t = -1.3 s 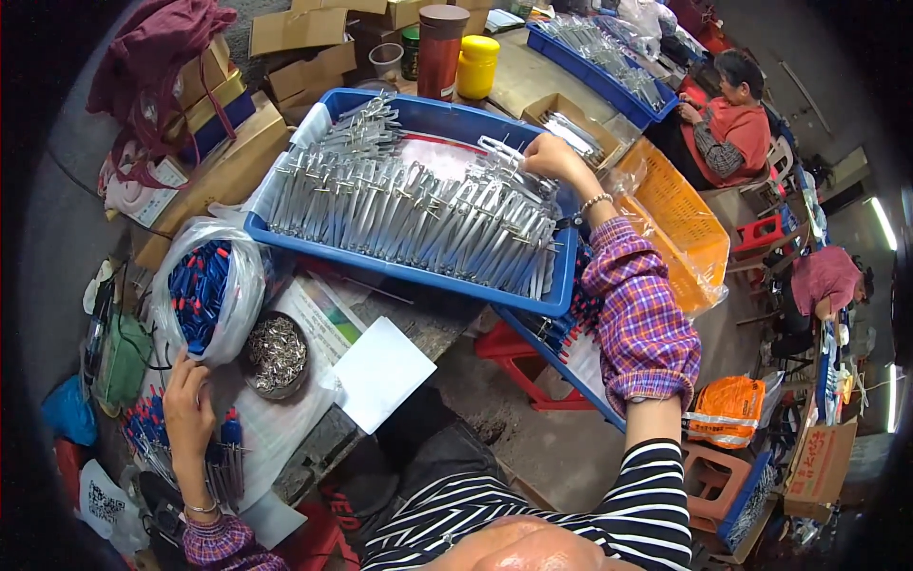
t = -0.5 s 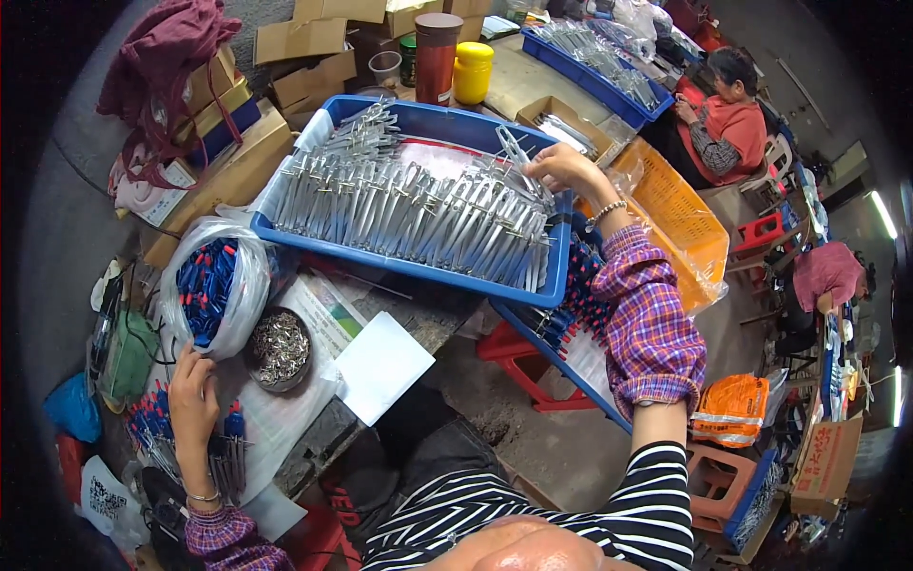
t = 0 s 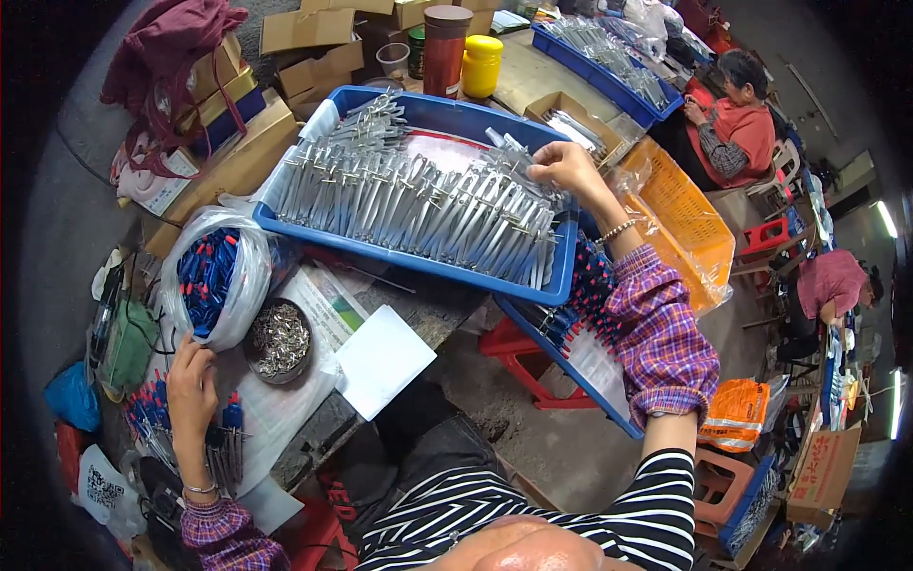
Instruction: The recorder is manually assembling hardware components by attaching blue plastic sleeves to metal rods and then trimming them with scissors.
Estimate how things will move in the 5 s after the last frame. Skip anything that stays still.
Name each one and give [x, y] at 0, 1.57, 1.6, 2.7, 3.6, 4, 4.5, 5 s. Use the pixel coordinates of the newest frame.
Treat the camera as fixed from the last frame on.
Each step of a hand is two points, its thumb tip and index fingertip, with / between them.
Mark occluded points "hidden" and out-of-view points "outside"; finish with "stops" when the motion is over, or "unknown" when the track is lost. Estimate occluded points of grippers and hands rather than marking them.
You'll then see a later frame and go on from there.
metal compass legs with cross pin: [522, 157] [408, 391] [408, 391] [396, 393] [408, 388] [400, 392] stops
red-handled screwdriver: [357, 271] [357, 271] [357, 271] [357, 271] [357, 271] [349, 281] [340, 293] [342, 320]
assembled compass with blue sleeve: [234, 430] [242, 432] [242, 432] [231, 448] [241, 432] stops
left hand: [205, 371]/[207, 360] [240, 451]/[231, 427] [241, 450]/[231, 425] [235, 453]/[230, 425] [234, 436]/[228, 408] [340, 294]/[356, 269] [335, 306]/[348, 289] [350, 326]/[350, 317]
right hand: [529, 174]/[534, 165] [413, 400]/[414, 397] [414, 400]/[415, 396] [407, 402]/[411, 399] [414, 400]/[416, 395] [409, 404]/[415, 404] stops

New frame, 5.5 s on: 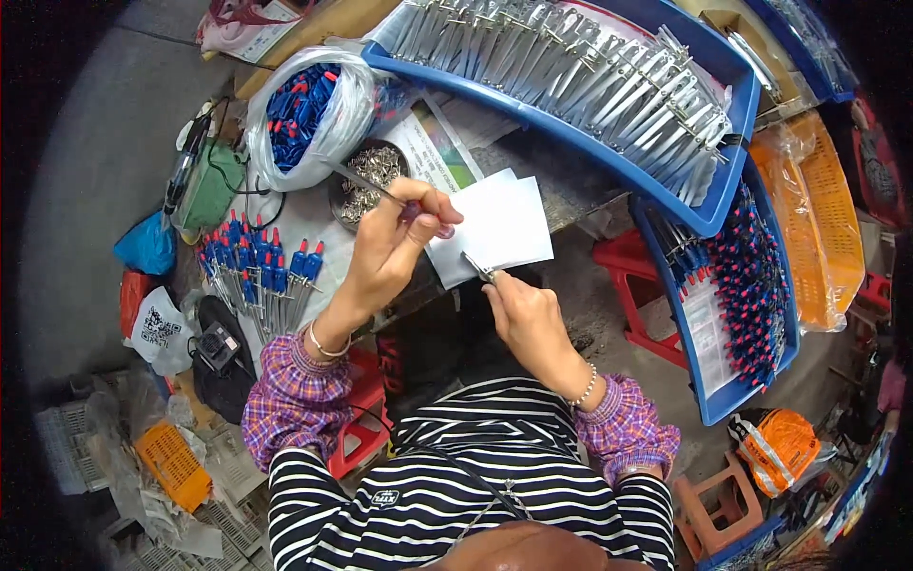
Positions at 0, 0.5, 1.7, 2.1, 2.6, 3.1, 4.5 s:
metal compass legs with cross pin: [484, 274] [486, 268] [551, 242] [536, 248] [538, 254] [537, 262] [549, 235]
red-handled screwdriver: [388, 196] [430, 224] [465, 185] [479, 199] [496, 265] [485, 278] [462, 263]
left hand: [436, 214]/[436, 207] [459, 244]/[461, 235] [456, 217]/[460, 183] [460, 229]/[464, 204] [483, 285]/[485, 244] [462, 271]/[461, 263] [435, 275]/[438, 256]
right hand: [488, 289]/[501, 292] [490, 281]/[500, 285] [548, 256]/[548, 260] [536, 263]/[536, 263] [533, 269]/[528, 271] [533, 275]/[530, 281] [547, 251]/[546, 247]

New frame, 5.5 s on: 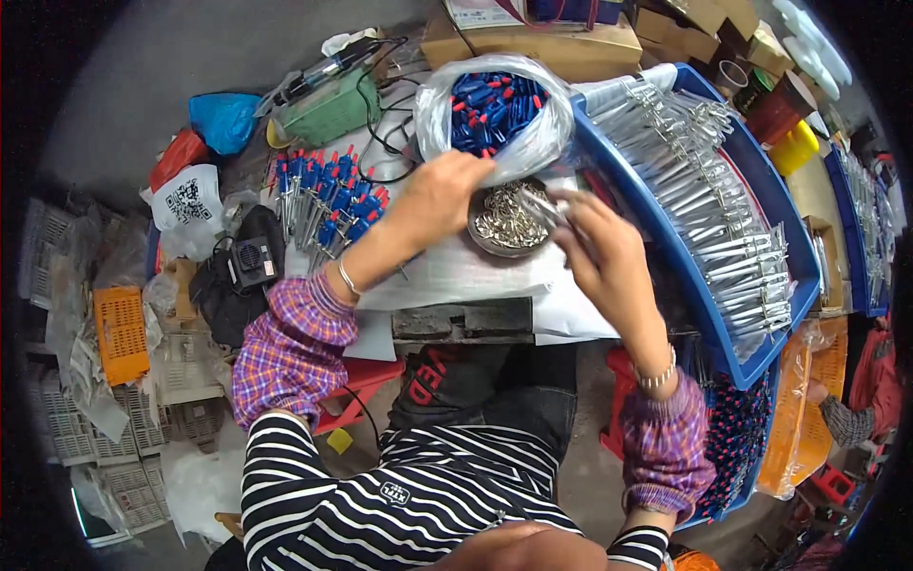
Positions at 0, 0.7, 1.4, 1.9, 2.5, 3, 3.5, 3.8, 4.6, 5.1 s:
metal compass legs with cross pin: [549, 214] [558, 178] [563, 234] [561, 215] [547, 181] [585, 253] [560, 388] [543, 392] [519, 389] [521, 392]
blue plastic sleeve with red tip: hidden hidden hidden hidden hidden hidden hidden [490, 164] [511, 360] [508, 369]
round bowl of small screws: [509, 217] [509, 217] [521, 218] [533, 227] stops
left hand: [469, 187]/[489, 165] [473, 150]/[486, 132] [485, 220]/[476, 203] [444, 161]/[456, 141] [460, 126]/[472, 112] [488, 107]/[491, 88] [485, 99]/[492, 84] [476, 175]/[498, 157] [508, 348]/[518, 348] [492, 378]/[520, 360]
right hand: [562, 233]/[567, 222] [563, 190]/[565, 191] [561, 246]/[564, 245] [567, 231]/[572, 227] [553, 192]/[561, 189] [587, 276]/[582, 279] [556, 396]/[551, 403] [541, 400]/[537, 410] [520, 394]/[515, 402] [521, 396]/[511, 402]

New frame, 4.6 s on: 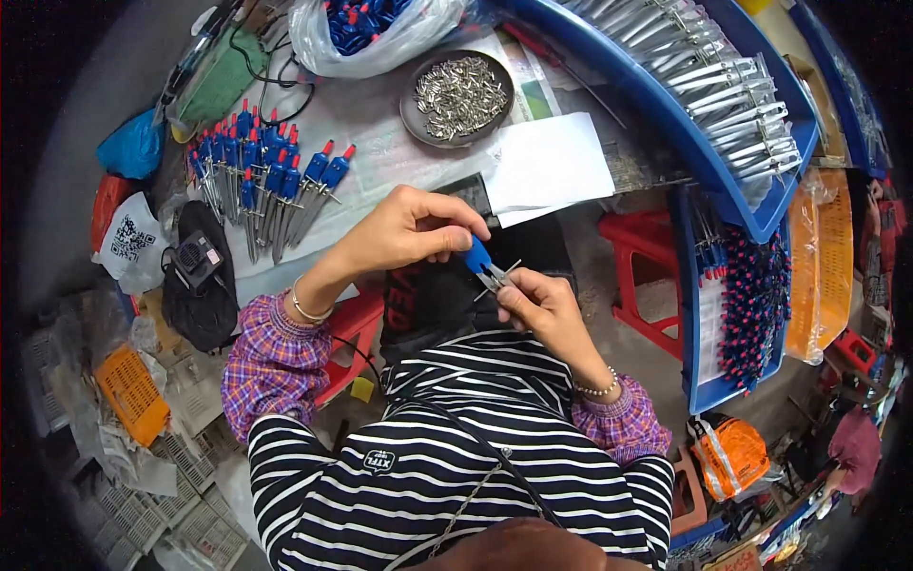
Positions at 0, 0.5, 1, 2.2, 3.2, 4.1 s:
metal compass legs with cross pin: [499, 284] [503, 287] [504, 284] [509, 287] [494, 294] [488, 306]
blue plastic sleeve with red tip: [475, 254] [476, 266] [480, 260] [478, 262] [465, 268] [465, 293]
left hand: [466, 241]/[480, 237] [461, 280]/[486, 250] [466, 274]/[489, 246] [469, 286]/[489, 259] [452, 284]/[473, 258] [458, 308]/[472, 284]
right hand: [501, 289]/[499, 299] [503, 291]/[495, 301] [507, 286]/[495, 303] [511, 296]/[514, 310] [496, 303]/[496, 316] [488, 311]/[488, 325]

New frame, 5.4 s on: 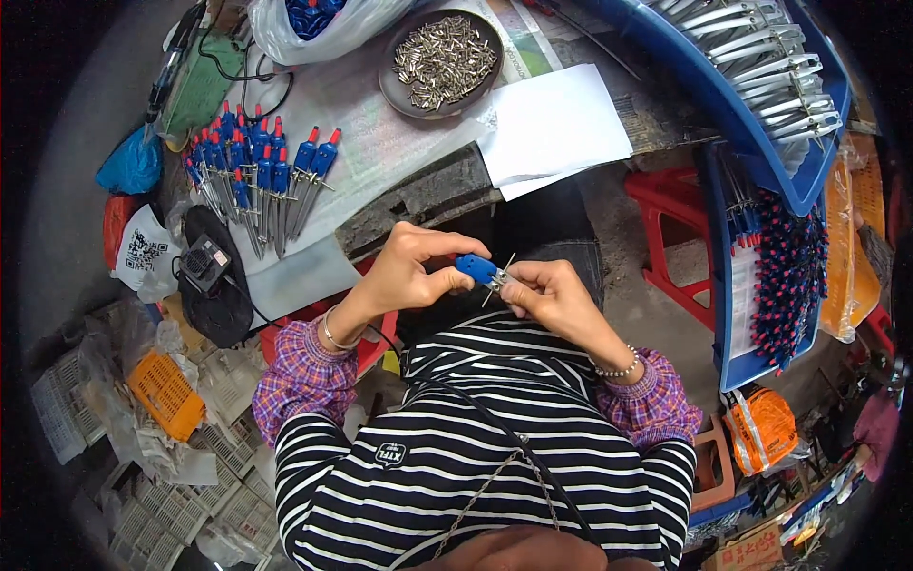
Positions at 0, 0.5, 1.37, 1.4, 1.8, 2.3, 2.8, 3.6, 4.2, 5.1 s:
left hand: [470, 276]/[484, 254] [462, 298]/[472, 271] [466, 284]/[476, 258] [466, 280]/[474, 254] [467, 284]/[475, 258] [464, 279]/[469, 252] [462, 286]/[473, 261] [461, 282]/[467, 255] [460, 284]/[471, 258] [451, 72]/[453, 52]

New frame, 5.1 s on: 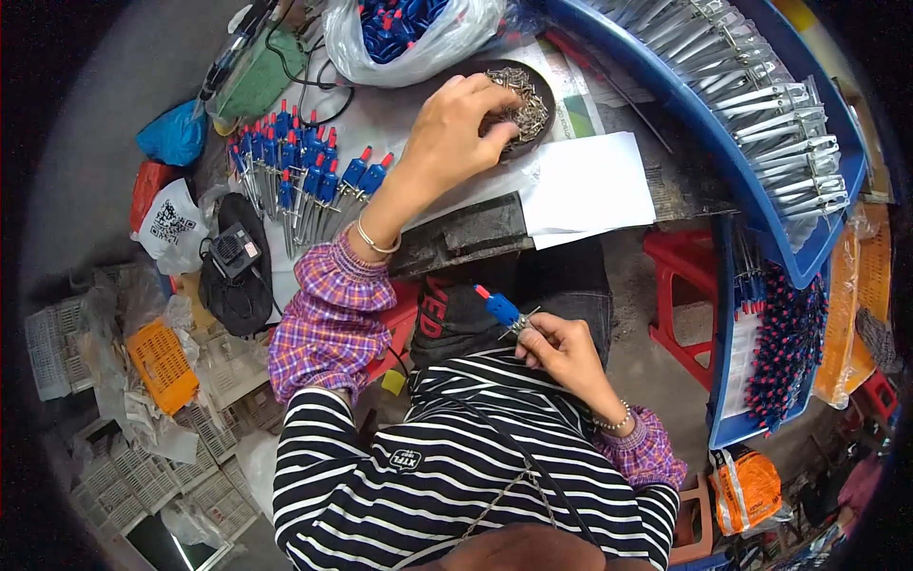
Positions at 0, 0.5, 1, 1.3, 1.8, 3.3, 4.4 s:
metal compass legs with cross pin: [522, 325] [532, 313] [536, 305] [552, 291] stops
blue plastic sleeve with red tip: [501, 307] [513, 290] [521, 279] [541, 261] stops
small silver screw: hidden [502, 104] [492, 102] [501, 139] [527, 258] hidden hidden
left hand: [508, 120]/[512, 101] [490, 104]/[497, 94] [476, 106]/[488, 95] [486, 147]/[497, 134] [517, 267]/[519, 250] [485, 159]/[498, 123] [493, 127]/[509, 109]
right hand: [523, 331]/[516, 336] [531, 321]/[524, 325] [535, 314]/[527, 317] [549, 302]/[539, 302] [548, 301]/[542, 291] [548, 312]/[535, 314] [550, 306]/[537, 299]

